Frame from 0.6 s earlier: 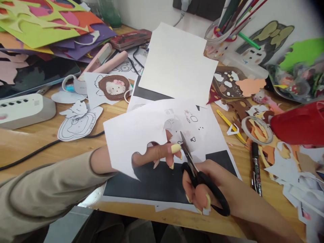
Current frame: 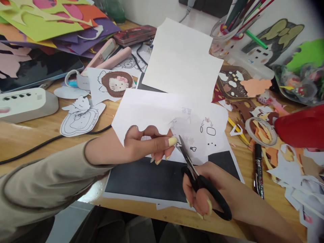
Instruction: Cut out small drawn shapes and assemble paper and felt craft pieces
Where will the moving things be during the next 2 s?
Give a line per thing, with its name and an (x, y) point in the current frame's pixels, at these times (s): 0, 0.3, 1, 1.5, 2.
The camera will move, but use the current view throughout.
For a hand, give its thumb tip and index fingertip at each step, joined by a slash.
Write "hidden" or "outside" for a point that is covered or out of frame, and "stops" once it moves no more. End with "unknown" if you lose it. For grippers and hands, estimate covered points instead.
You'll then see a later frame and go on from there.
white paper sheet with small drawings: (171, 124) (170, 126) (223, 133) (216, 131) (223, 137)
left hand: (178, 141)/(165, 159) (176, 146)/(164, 159) (177, 136)/(176, 149) (178, 136)/(183, 123) (178, 139)/(187, 131)
right hand: (188, 199)/(193, 204) (189, 200)/(190, 204) (186, 196)/(191, 196) (191, 188)/(191, 202) (203, 196)/(190, 205)

